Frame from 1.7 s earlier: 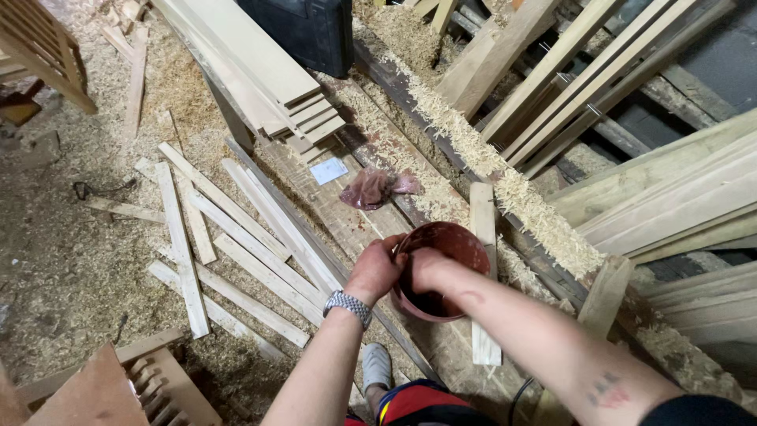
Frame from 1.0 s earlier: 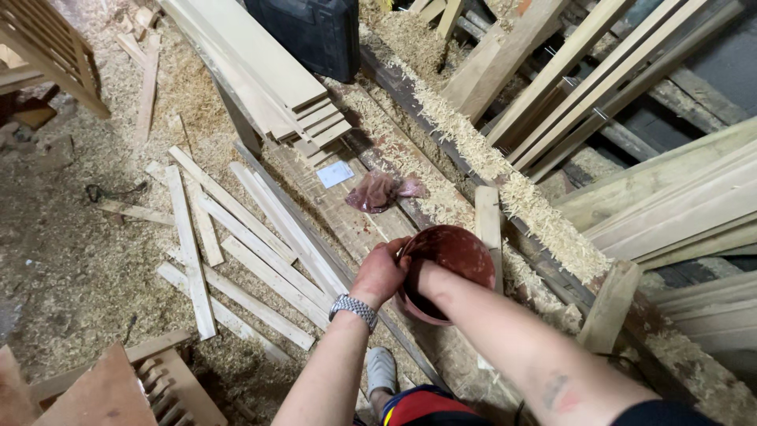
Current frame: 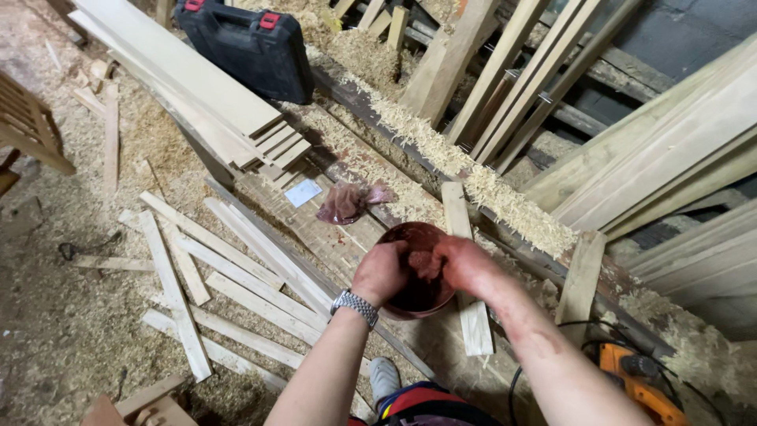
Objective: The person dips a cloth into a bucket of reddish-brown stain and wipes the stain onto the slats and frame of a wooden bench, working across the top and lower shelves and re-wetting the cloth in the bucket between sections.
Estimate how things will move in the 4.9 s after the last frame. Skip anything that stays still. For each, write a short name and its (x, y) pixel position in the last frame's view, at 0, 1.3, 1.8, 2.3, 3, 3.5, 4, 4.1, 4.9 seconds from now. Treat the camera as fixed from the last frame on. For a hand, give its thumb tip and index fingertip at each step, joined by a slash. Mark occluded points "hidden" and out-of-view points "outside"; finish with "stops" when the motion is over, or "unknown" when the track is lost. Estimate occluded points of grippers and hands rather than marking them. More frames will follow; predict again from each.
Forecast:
left hand: (406, 263)/(408, 251) (400, 273)/(400, 246) (414, 270)/(403, 250) (410, 262)/(415, 249) (399, 245)/(400, 249) stops
right hand: (453, 270)/(435, 268) (431, 276)/(418, 260) (438, 268)/(425, 245) (419, 240)/(407, 247) (419, 240)/(407, 245) (415, 238)/(409, 243) (408, 247)/(408, 250) (409, 248)/(410, 250) (421, 239)/(409, 247)

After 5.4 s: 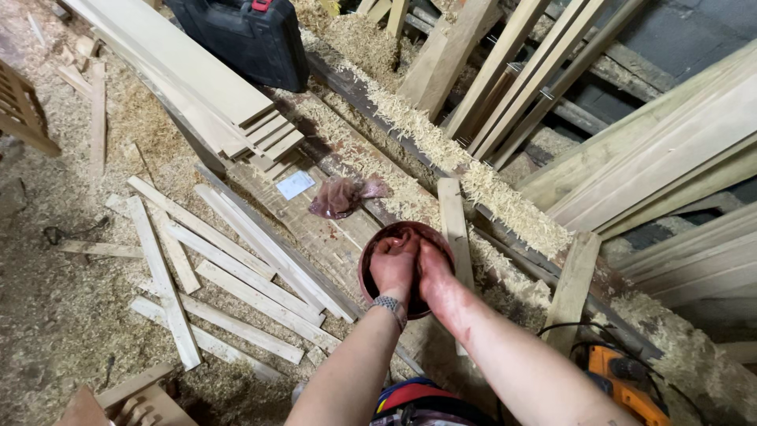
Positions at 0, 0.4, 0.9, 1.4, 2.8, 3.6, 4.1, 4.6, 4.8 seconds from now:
reddish-brown stained cloth: (413, 260) (402, 254) (400, 258) (416, 261) (398, 255) (406, 257) (407, 259) (412, 260) (414, 255)
left hand: (415, 241)/(404, 246) (390, 240)/(392, 248) (386, 240)/(396, 240) (406, 239)/(396, 244) (380, 251)/(399, 256) (392, 238)/(411, 239) (395, 240)/(412, 239) (400, 226)/(406, 228) (389, 229)/(402, 229)
right hand: (415, 230)/(402, 228) (401, 237)/(407, 237) (401, 241)/(406, 241) (404, 228)/(400, 226) (402, 245)/(411, 246) (398, 246)/(414, 252) (405, 250)/(417, 254) (413, 239)/(410, 223) (414, 250)/(422, 225)

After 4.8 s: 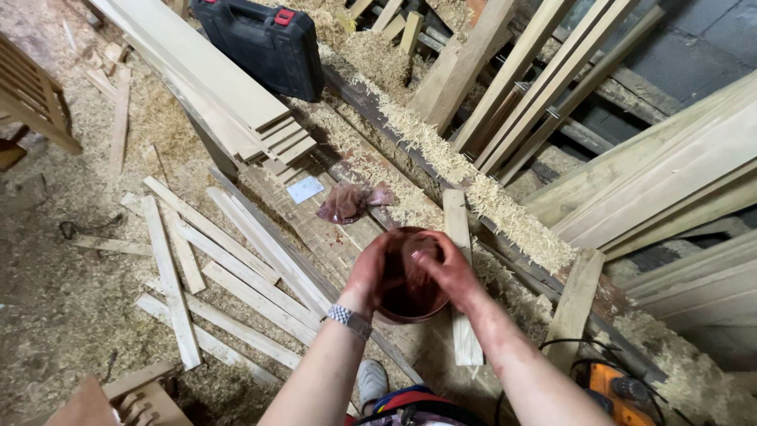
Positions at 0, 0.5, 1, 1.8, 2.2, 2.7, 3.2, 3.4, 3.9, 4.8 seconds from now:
reddish-brown stained cloth: (416, 263) (424, 251) (414, 230) (313, 244) (305, 329) (296, 327) (296, 310) (281, 325) (296, 310) (245, 336)
left hand: (393, 236)/(406, 237) (406, 234)/(401, 232) (366, 186)/(361, 189) (270, 184)/(266, 175) (311, 264)/(316, 262) (239, 293)/(250, 277) (253, 321)/(265, 322) (232, 306)/(271, 296) (279, 309)/(284, 266) (185, 367)/(195, 348)
right hand: (416, 257)/(426, 235) (449, 240)/(430, 233) (461, 221)/(442, 226) (332, 205)/(294, 214) (332, 303)/(308, 261) (341, 292)/(327, 279) (310, 267)/(302, 254) (288, 296)/(280, 275) (335, 267)/(319, 272) (258, 301)/(228, 312)

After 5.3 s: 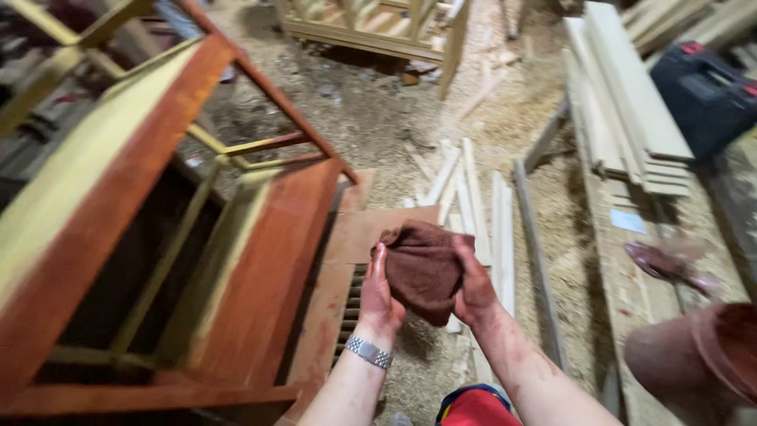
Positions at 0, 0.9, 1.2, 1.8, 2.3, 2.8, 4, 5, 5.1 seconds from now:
reddish-brown stained cloth: (422, 269) (266, 233) (241, 161) (190, 154) (226, 108) (178, 202) (113, 311) (98, 337) (77, 376)
left hand: (381, 246)/(397, 235) (193, 216)/(196, 214) (166, 209)/(170, 200) (148, 205)/(150, 195) (152, 215)/(153, 204) (128, 282)/(129, 267) (73, 383)/(70, 362) outside/(60, 403) outside/(55, 416)
right hand: (465, 235)/(427, 232) (288, 197)/(254, 204) (247, 146)/(237, 140) (190, 174)/(174, 132) (225, 133)/(214, 88) (185, 232)/(151, 204) (100, 358)/(69, 334) (96, 380)/(55, 373) (73, 425)/outside

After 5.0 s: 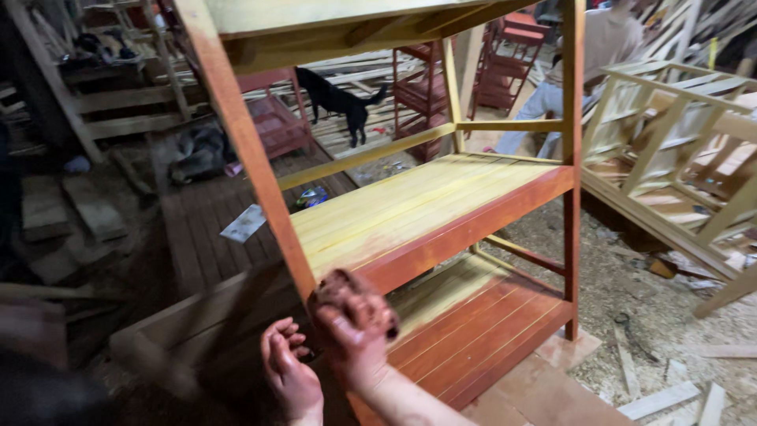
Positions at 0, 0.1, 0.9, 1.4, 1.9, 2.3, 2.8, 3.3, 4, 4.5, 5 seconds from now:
reddish-brown stained cloth: (351, 308) (329, 323) (335, 285) (449, 233) (352, 304) (462, 244) (534, 246) (495, 261) (537, 194) (524, 203) (496, 239)
left hand: (274, 339)/(289, 323) (263, 343)/(280, 328) (261, 358)/(278, 339) (314, 329)/(330, 316) (305, 339)/(315, 321) (341, 320)/(350, 308) (448, 286)/(448, 276) (500, 265)/(484, 248) (464, 267)/(470, 267) (442, 265)/(451, 263) (444, 268)/(454, 266)
right hand: (328, 334)/(322, 311) (303, 352)/(294, 335) (321, 324)/(322, 320) (444, 244)/(447, 235) (352, 334)/(342, 327) (460, 250)/(455, 247) (551, 248)/(541, 224) (507, 274)/(518, 231) (523, 192)/(562, 184) (513, 208)/(550, 189) (495, 248)/(508, 223)

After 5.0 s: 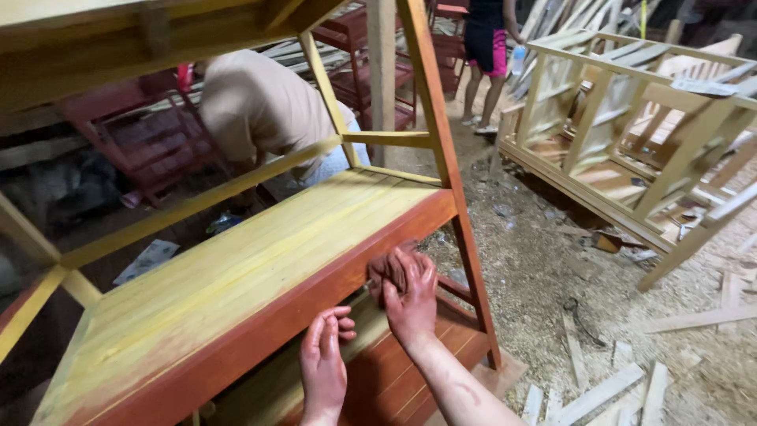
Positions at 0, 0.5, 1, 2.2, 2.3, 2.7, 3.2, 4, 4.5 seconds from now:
reddish-brown stained cloth: (394, 272) (429, 229) (444, 226) (274, 356) (200, 424) (328, 302) outside outside outside
left hand: (330, 320)/(345, 313) (307, 334)/(324, 323) (251, 373)/(270, 356) outside outside outside outside outside outside
right hand: (395, 283)/(406, 252) (416, 229)/(441, 206) (447, 221)/(454, 209) (267, 382)/(274, 343) outside/(195, 410) (324, 311)/(340, 289) outside outside outside

